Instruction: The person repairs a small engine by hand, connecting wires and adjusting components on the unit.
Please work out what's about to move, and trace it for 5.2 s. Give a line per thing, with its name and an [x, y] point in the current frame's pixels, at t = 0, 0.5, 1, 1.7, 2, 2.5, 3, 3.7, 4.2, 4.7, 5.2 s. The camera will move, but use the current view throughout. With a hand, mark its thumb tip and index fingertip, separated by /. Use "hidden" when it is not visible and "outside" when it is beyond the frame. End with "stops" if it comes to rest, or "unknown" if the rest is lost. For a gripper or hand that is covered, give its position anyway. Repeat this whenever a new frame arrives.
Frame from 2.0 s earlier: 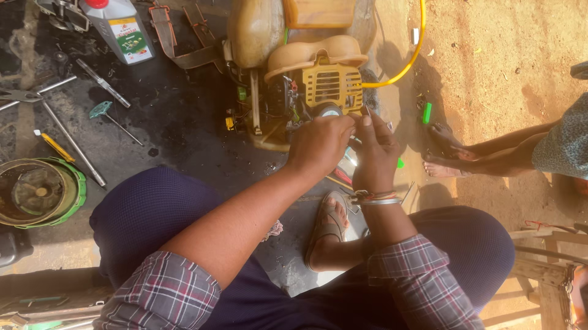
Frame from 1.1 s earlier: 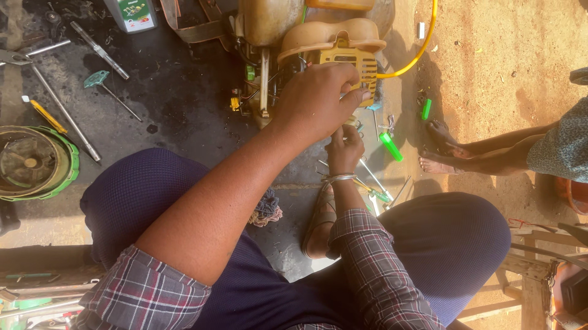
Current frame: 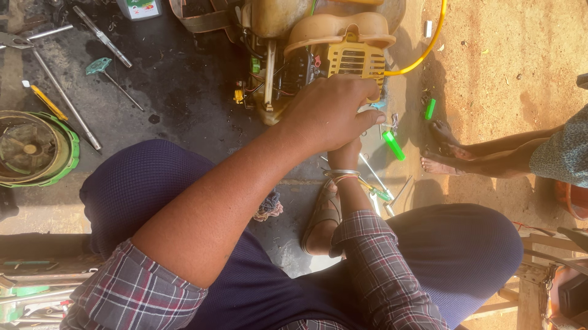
left hand: [382, 119]/[373, 98] [377, 122]/[372, 105] [374, 122]/[372, 101] [345, 96]/[346, 83] [314, 101]/[319, 102] [315, 76]/[316, 81] [295, 45]/[298, 53] [307, 96]/[311, 93] [307, 90]/[311, 95] [315, 91]/[315, 97] [311, 82]/[311, 84]
right hand: [332, 127]/[339, 123] [351, 124]/[355, 114] [351, 127]/[351, 119] [361, 113]/[363, 113] [350, 101]/[350, 100] [321, 97]/[322, 93] [310, 93]/[311, 81] [310, 162]/[303, 127] [300, 153]/[292, 133] stops

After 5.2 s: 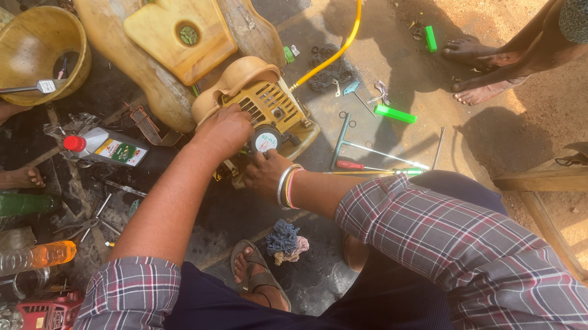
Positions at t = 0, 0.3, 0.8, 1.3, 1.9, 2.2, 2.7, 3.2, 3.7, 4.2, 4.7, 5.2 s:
left hand: [239, 135]/[243, 134] [243, 128]/[246, 125] [240, 142]/[241, 141] [244, 143]/[243, 143] [245, 137]/[248, 134] [241, 142]/[245, 142] [237, 158]/[238, 154] [237, 145]/[239, 141] [239, 143]/[244, 141] [237, 142]/[242, 142] [242, 141]/[246, 138] [243, 147]/[245, 142]

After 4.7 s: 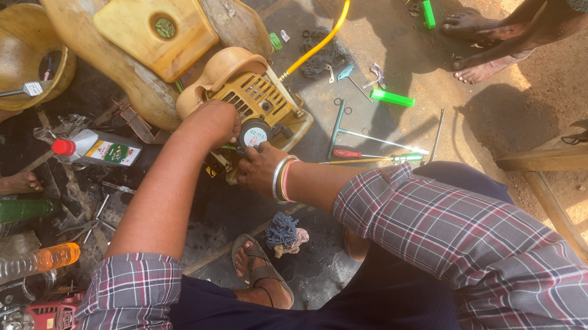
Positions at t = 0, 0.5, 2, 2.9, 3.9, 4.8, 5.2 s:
left hand: [229, 138]/[234, 134] [231, 144]/[233, 139] [236, 143]/[235, 139] [244, 146]/[243, 142] [226, 148]/[227, 144] [246, 156]/[241, 146] [256, 149]/[241, 144]
right hand: [262, 187]/[243, 177] [262, 187]/[244, 177] [267, 188]/[249, 177] [267, 189]/[255, 181] [229, 154]/[228, 148] [250, 148]/[261, 144] [250, 146]/[263, 144]

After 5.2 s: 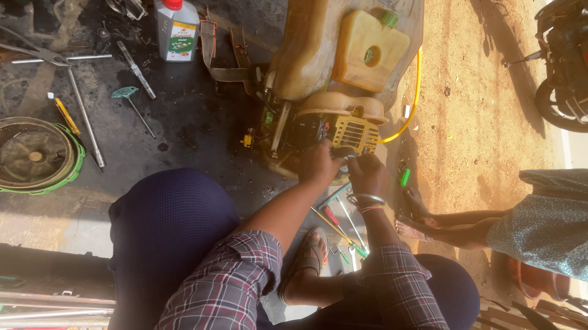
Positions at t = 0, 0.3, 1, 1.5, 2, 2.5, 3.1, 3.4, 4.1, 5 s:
left hand: [342, 160]/[331, 144] [345, 160]/[334, 149] [341, 160]/[335, 147] [337, 159]/[335, 144] [335, 160]/[337, 154] [335, 159]/[337, 154] [332, 155]/[337, 151] [334, 157]/[337, 151] [335, 156]/[337, 153] [314, 152]/[311, 145]
right hand: [351, 158]/[356, 165] [350, 162]/[354, 168] [344, 158]/[350, 160] [345, 167]/[345, 157] [341, 170]/[343, 170] [342, 157]/[346, 172] [337, 167]/[335, 160] [338, 164]/[338, 155] [347, 158]/[347, 156] [473, 243]/[476, 232]

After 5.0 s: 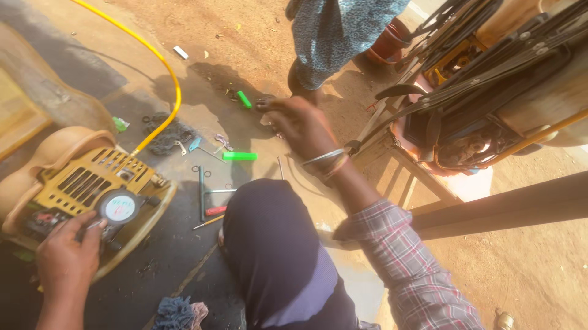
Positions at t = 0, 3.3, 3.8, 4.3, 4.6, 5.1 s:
phone in black flip case: hidden [404, 139] [395, 144] [390, 152] [380, 159] hidden
right hand: [277, 127]/[276, 112] [385, 148]/[428, 151] [395, 148]/[427, 153] [394, 165]/[391, 168] [395, 191]/[402, 159] [188, 292]/[160, 247]

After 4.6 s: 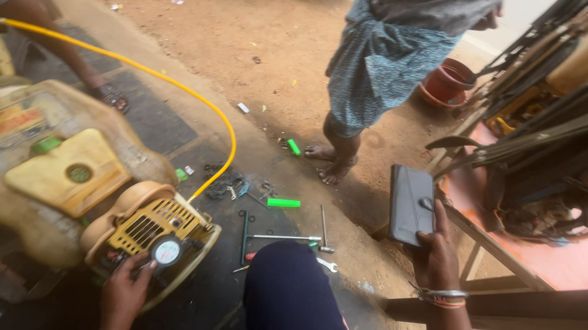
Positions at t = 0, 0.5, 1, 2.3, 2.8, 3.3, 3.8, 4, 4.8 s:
left hand: [156, 260]/[149, 251] [130, 269]/[122, 260] [136, 266]/[129, 256] [132, 269]/[132, 262] stops
right hand: [427, 239]/[437, 205] [215, 313]/[200, 272] outside [117, 282]/[141, 282] [108, 294]/[121, 267] [127, 265]/[134, 285] [139, 268]/[139, 265] [123, 293]/[119, 275] [144, 269]/[143, 265]

